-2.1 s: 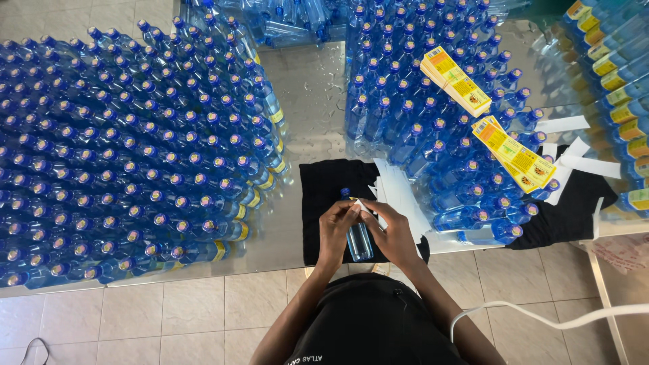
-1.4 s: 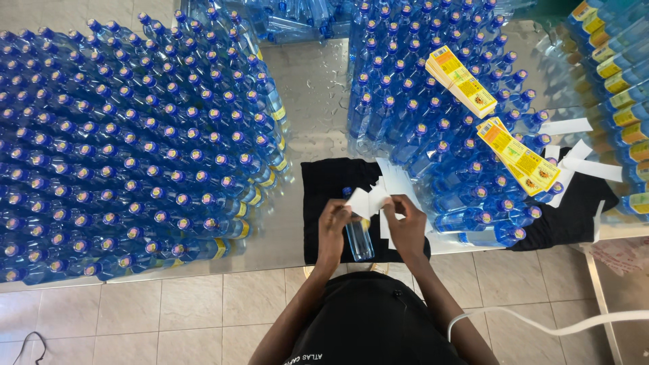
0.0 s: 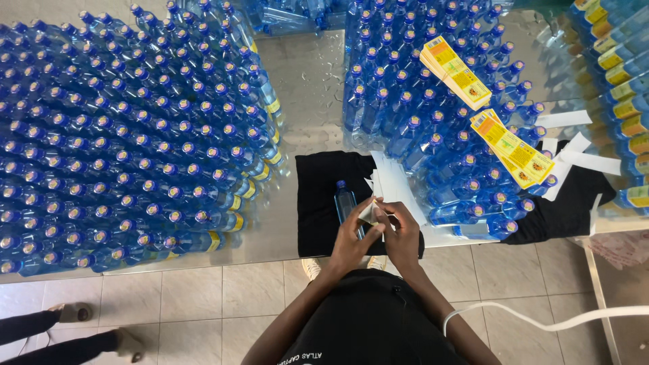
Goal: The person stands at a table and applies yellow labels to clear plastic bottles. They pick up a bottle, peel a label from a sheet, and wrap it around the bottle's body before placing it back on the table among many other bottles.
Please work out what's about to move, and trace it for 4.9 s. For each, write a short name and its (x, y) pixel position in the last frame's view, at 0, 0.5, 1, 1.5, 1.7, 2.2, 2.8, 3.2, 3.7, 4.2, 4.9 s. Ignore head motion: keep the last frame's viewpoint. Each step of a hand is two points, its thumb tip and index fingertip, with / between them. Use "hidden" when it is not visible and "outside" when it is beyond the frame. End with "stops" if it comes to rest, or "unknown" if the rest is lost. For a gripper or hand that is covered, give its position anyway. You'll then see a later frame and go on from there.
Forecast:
clear blue plastic bottle: (348, 210) (348, 210) (348, 210) (348, 210) (348, 210) (348, 210) (348, 210) (348, 210) (348, 210) (335, 214) (328, 202)
yellow bottle label: (371, 214) (408, 214) (437, 222) (338, 207) (345, 211) (351, 227) (352, 238) (352, 238) (347, 238) (331, 235) (305, 217)
white label backing strip: (367, 213) (370, 199) (386, 188) hidden hidden hidden hidden hidden hidden hidden hidden
left hand: (383, 227)/(374, 197) (359, 179)/(363, 179) (385, 166)/(373, 154) (332, 206)/(336, 205) (335, 217)/(335, 215) (343, 229)/(343, 234) (347, 241)/(339, 245) (349, 242)/(341, 246) (346, 239)/(340, 243) (334, 235)/(330, 241) (327, 246)/(305, 223)
right hand: (377, 210)/(376, 205) (432, 220)/(436, 214) (452, 223)/(451, 216) (367, 236)/(362, 231) (382, 221)/(383, 196) (367, 228)/(369, 227) (364, 239)/(368, 238) (365, 240)/(368, 238) (364, 242)/(384, 223) (331, 229)/(341, 227) (311, 234)/(309, 203)

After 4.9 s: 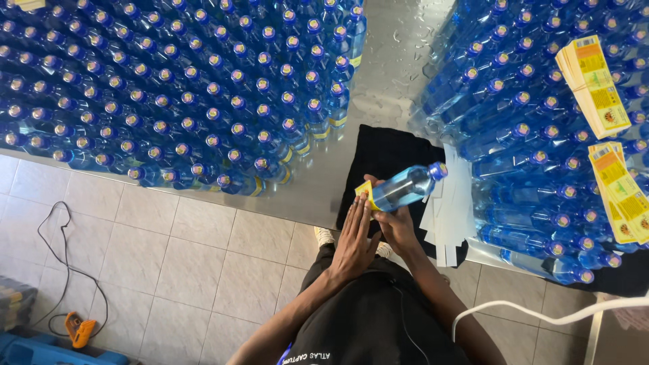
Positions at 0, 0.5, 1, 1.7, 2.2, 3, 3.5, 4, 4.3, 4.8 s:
clear blue plastic bottle: (404, 189) (364, 207) (328, 149) (287, 150) stops
clear blue plastic bottle: hidden hidden hidden hidden (523, 237) (484, 224) (391, 201) (405, 203) stops
yellow bottle label: hidden hidden hidden hidden (621, 190) (624, 187) (424, 206) (425, 201) (425, 197) (425, 206)
left hand: (381, 230)/(370, 202) (359, 223)/(348, 197) (316, 198)/(306, 185) (446, 227)/(466, 216) (491, 237)/(495, 213) (490, 229)/(474, 196) (394, 181)/(386, 168) (402, 185)/(401, 179) (410, 195)/(410, 184) (416, 198)/(418, 195)
right hand: (371, 214)/(375, 181) (344, 230)/(361, 192) (316, 160)/(333, 141) (528, 186)/(542, 169) (591, 182)/(603, 178) (628, 198)/(627, 196) (434, 208)/(435, 191) (437, 204)/(437, 187) (422, 204)/(437, 183) (416, 209)/(422, 193)

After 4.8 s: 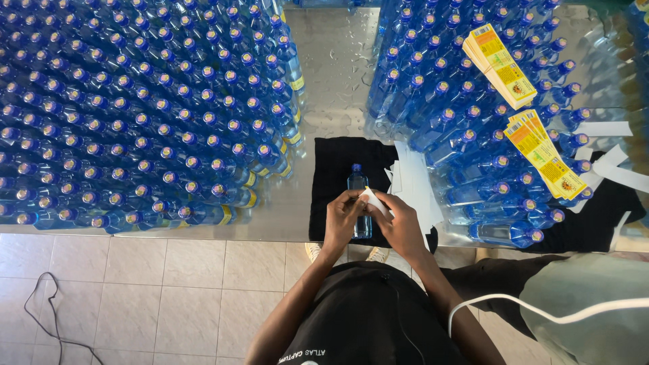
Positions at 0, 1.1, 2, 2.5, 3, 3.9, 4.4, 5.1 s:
yellow bottle label: (375, 203) (370, 206) (386, 202) (392, 213) (474, 222) (362, 216) (358, 213) (360, 225)
white label backing strip: hidden (346, 189) (384, 203) (385, 207) (413, 186) hidden hidden hidden
left hand: (366, 197)/(369, 193) (331, 183)/(324, 170) (350, 205)/(364, 199) (380, 196)/(388, 200) (397, 159)/(402, 161) (353, 210)/(351, 203) (345, 215)/(344, 216) (349, 225)/(343, 229)
right hand: (367, 207)/(370, 191) (402, 224)/(398, 223) (404, 199)/(400, 200) (398, 209)/(392, 203) (509, 247)/(512, 240) (381, 250)/(375, 246) (395, 239)/(376, 226) (373, 229)/(374, 231)

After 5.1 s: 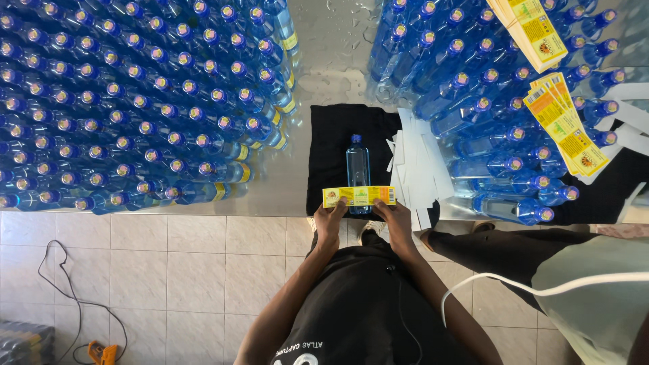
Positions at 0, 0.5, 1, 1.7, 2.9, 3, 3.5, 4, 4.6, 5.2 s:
clear blue plastic bottle: (358, 174) (358, 174) (355, 175) (341, 158) hidden hidden hidden hidden hidden hidden
yellow bottle label: (359, 197) (359, 197) (347, 192) (319, 180) hidden hidden hidden hidden hidden hidden
clear blue plastic bottle: hidden hidden hidden hidden hidden hidden (494, 154) (463, 167) (367, 184) (361, 192)
yellow bottle label: hidden hidden hidden hidden hidden hidden (572, 125) (563, 138) (400, 172) (383, 184)
left hand: (348, 197)/(341, 201) (349, 198)/(341, 200) (346, 195)/(339, 196) (325, 213)/(308, 192) (298, 192)/(289, 186) (321, 192)/(315, 185) (499, 191)/(506, 149) (473, 184)/(453, 147) (368, 167)/(351, 156) (371, 162)/(367, 151)
right hand: (372, 200)/(373, 201) (371, 200)/(373, 202) (365, 193)/(369, 183) (318, 188)/(327, 161) (324, 163)/(326, 148) (411, 146)/(416, 137) (551, 132)/(554, 126) (561, 140)/(571, 144) (412, 175)/(411, 160) (391, 178)/(389, 163)

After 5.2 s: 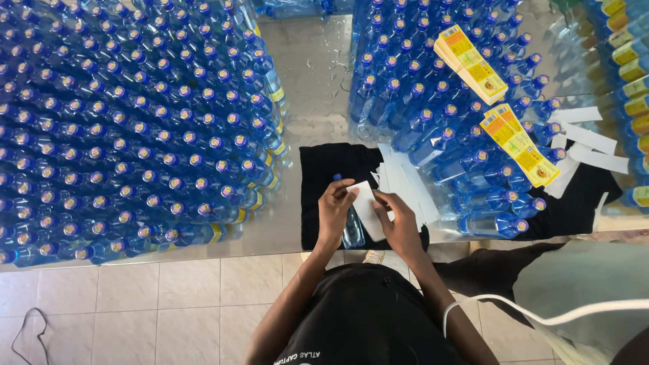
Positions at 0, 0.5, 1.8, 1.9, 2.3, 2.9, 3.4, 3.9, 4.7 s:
yellow bottle label: (369, 210) (375, 214) (377, 231) (377, 230) (368, 226) (357, 213) (363, 214) (377, 213) (475, 228)
white label backing strip: hidden hidden hidden hidden hidden (333, 194) (361, 216) (370, 207) (397, 186)
left hand: (356, 191)/(352, 182) (356, 200)/(358, 192) (368, 206)/(369, 199) (369, 209)/(370, 201) (368, 211)/(366, 205) (317, 191)/(314, 185) (349, 199)/(346, 188) (381, 210)/(380, 193) (399, 164)/(386, 151)
right hand: (375, 202)/(372, 189) (377, 194)/(376, 189) (371, 206)/(367, 200) (371, 207)/(368, 202) (377, 205)/(375, 206) (416, 214)/(406, 212) (381, 202)/(377, 200) (386, 205)/(379, 201) (494, 237)/(499, 230)

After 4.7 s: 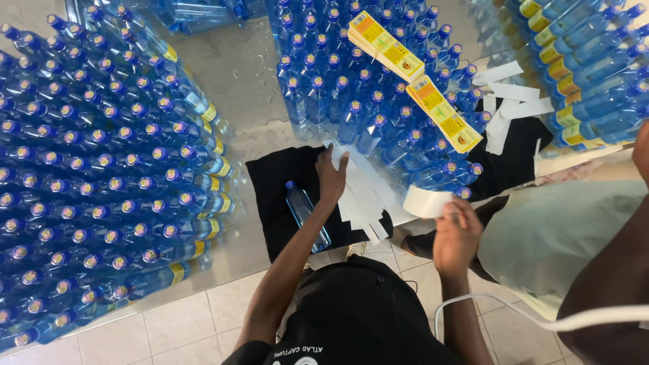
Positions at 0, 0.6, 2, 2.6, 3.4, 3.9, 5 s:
clear blue plastic bottle: (306, 216) (306, 216) (306, 216) (306, 216) (281, 224) (285, 217) (190, 269)
yellow bottle label: (427, 203) (302, 203) (315, 233) (316, 233) (292, 241) (276, 230) hidden
left hand: (346, 155)/(332, 144) (303, 211)/(304, 206) (307, 238)/(308, 248) (310, 237)/(310, 247) (293, 245)/(293, 250) (306, 253)/(285, 236) (223, 252)/(184, 267)
right hand: (445, 208)/(448, 200) (318, 240)/(305, 236) (325, 229)/(330, 231) (325, 230)/(332, 231) (289, 237)/(293, 232) (281, 238)/(280, 212) (304, 231)/(301, 216)

